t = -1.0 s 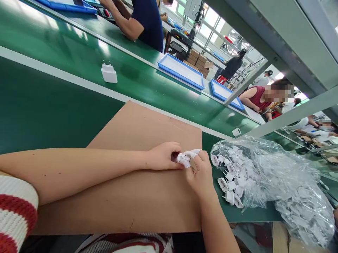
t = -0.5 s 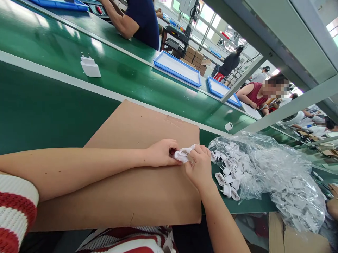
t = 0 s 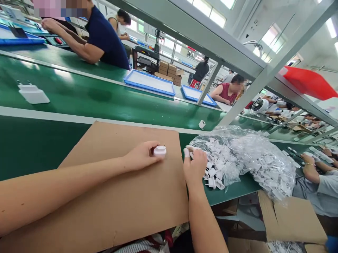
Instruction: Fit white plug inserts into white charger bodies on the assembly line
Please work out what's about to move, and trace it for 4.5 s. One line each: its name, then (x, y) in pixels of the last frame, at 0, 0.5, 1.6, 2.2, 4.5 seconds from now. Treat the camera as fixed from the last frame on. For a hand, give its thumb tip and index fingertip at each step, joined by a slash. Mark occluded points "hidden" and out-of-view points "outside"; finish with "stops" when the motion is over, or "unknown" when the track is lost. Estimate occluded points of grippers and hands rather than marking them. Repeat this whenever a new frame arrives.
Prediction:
white charger body: (160, 153) (151, 114) (3, 89) stops
white two-pin plug insert: (161, 148) (150, 112) (121, 106) stops
white charger body: (202, 124) (202, 124) (190, 121) (151, 165) hidden
white two-pin plug insert: hidden hidden (188, 149) (162, 159) hidden
left hand: (164, 157)/(164, 150) (153, 118)/(149, 113) (186, 124)/(187, 118) (160, 174)/(160, 164) unknown
right hand: (186, 153)/(186, 149) (194, 155)/(194, 154) (186, 145)/(188, 143) (162, 161)/(164, 151) (183, 149)/(183, 144)

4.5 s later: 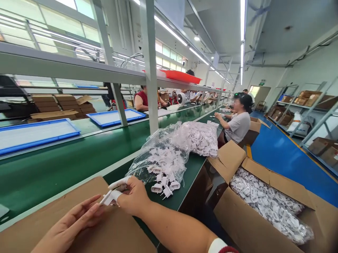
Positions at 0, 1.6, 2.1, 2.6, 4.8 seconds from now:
white two-pin plug insert: (107, 200) hidden (105, 203) (91, 208) hidden
right hand: (114, 193)/(111, 187) (79, 232)/(47, 233) outside (108, 189)/(109, 179) unknown

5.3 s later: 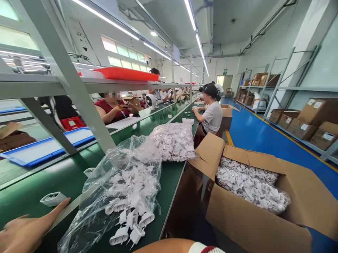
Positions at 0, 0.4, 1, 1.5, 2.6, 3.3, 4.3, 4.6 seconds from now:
white charger body: (53, 200) (53, 200) outside hidden hidden hidden hidden hidden

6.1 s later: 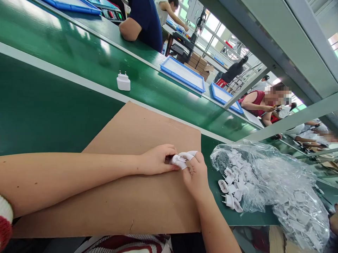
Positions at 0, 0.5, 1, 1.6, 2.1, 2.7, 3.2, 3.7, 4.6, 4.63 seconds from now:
white charger body: (175, 161) (183, 167) (173, 105) (18, 1) stops
white two-pin plug insert: (178, 159) (184, 163) (174, 101) outside stops
left hand: (180, 168)/(176, 165) (181, 170)/(176, 166) (172, 107)/(172, 104) (185, 155)/(188, 149) (187, 156)/(186, 150) (186, 161)/(187, 157) (187, 161)/(189, 155) (186, 156)/(191, 151) (180, 157)/(188, 153) (180, 157)/(188, 153)
right hand: (183, 161)/(179, 156) (180, 161)/(178, 155) (189, 157)/(188, 150) (182, 150)/(182, 138) (185, 146)/(183, 136) (188, 144)/(181, 137) (191, 142)/(183, 138) stops

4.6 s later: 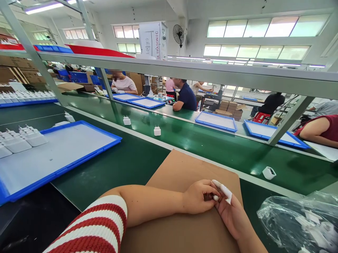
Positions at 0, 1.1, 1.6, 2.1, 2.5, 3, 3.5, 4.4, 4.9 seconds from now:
white charger body: (269, 173) (269, 173) (269, 173) (269, 173) (269, 173) (269, 173) (210, 151) (214, 210) (213, 209)
white two-pin plug insert: hidden hidden hidden hidden hidden outside (241, 236) (213, 208) (213, 205)
left hand: (214, 204)/(222, 200) (217, 204)/(223, 194) (215, 198)/(218, 180) (214, 191)/(217, 178) (215, 187)/(214, 177) (217, 189)/(215, 181) (213, 155)/(205, 146) (220, 222)/(215, 214) (220, 223)/(215, 217)
right hand: (223, 186)/(214, 181) (228, 183)/(218, 179) (225, 186)/(219, 184) (235, 182)/(225, 174) (231, 185)/(218, 183) outside (225, 227)/(235, 225) (232, 224)/(219, 206) (228, 221)/(217, 212)

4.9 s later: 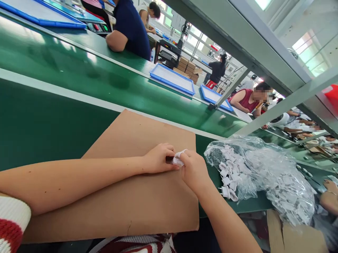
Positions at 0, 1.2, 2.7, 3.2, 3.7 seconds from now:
white charger body: (177, 160) (181, 160) hidden (176, 103) (176, 103)
white two-pin plug insert: (179, 157) (182, 158) hidden (178, 96) (178, 96)
clear plastic bag of plug inserts: (232, 167) (232, 167) hidden (241, 140) (242, 135)

